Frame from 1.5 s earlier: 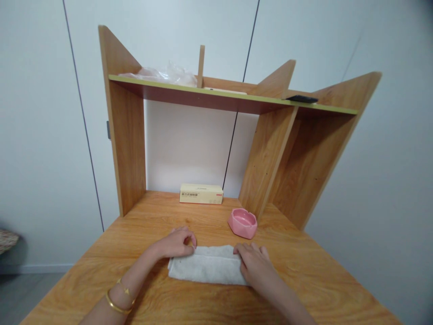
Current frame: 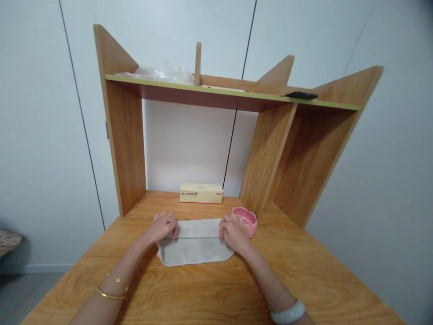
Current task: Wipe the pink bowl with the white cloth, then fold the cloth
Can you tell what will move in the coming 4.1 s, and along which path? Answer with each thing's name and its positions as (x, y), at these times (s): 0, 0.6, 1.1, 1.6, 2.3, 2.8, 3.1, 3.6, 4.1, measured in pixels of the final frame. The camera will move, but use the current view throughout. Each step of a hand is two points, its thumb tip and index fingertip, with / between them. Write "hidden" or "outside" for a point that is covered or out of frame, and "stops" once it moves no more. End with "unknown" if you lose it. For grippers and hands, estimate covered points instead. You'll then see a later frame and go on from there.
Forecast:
white cloth: (198, 242) (197, 244) (197, 258) (207, 277) (209, 275) (208, 268) (207, 267) (202, 261) (193, 255)
left hand: (175, 223)/(173, 239) (176, 241)/(181, 235) (185, 245)/(188, 240) (176, 275)/(192, 261) (183, 239)/(185, 237) (177, 221)/(180, 214) (173, 222)/(169, 225) (168, 224)/(166, 227) (162, 219)/(156, 225)
right hand: (223, 229)/(222, 241) (216, 247)/(219, 242) (228, 278)/(224, 279) (239, 272)/(232, 261) unknown

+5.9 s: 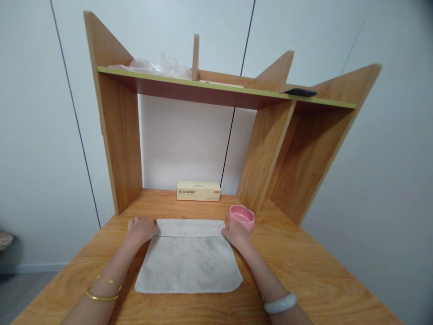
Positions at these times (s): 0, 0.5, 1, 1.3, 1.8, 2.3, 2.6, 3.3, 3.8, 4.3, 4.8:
white cloth: (190, 255) (189, 255) (191, 255) (191, 263) (190, 264) (191, 264) (194, 251) (193, 244) stops
right hand: (226, 230)/(227, 231) (225, 225)/(221, 218) (230, 227)/(228, 225) (237, 249)/(231, 244) (242, 263)/(231, 259) (255, 294)/(238, 287) (243, 259)/(238, 258) (232, 241)/(230, 233) (231, 245)/(232, 244) (224, 230)/(221, 230) (224, 239)/(221, 238)

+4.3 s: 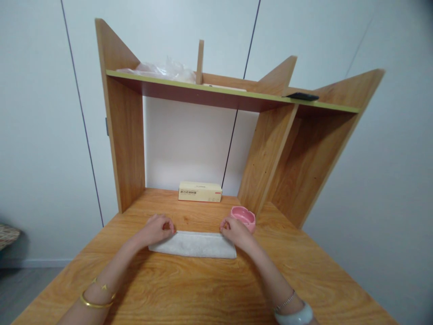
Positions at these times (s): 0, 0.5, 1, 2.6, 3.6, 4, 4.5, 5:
white cloth: (195, 245) (194, 245) (195, 241) (206, 241) (177, 242) (181, 242) (220, 245) (240, 245)
left hand: (173, 231)/(172, 231) (172, 235)/(170, 234) (171, 230)/(170, 230) (198, 250)/(199, 242) (158, 212)/(161, 218) (170, 226)/(168, 235) (172, 223)/(172, 231) (172, 223)/(173, 232)
right hand: (225, 231)/(222, 231) (224, 240)/(222, 239) (222, 233)/(221, 234) (237, 233)/(238, 231) (178, 218)/(176, 215) (197, 236)/(205, 246) (237, 241)/(244, 245) (253, 235)/(261, 240)

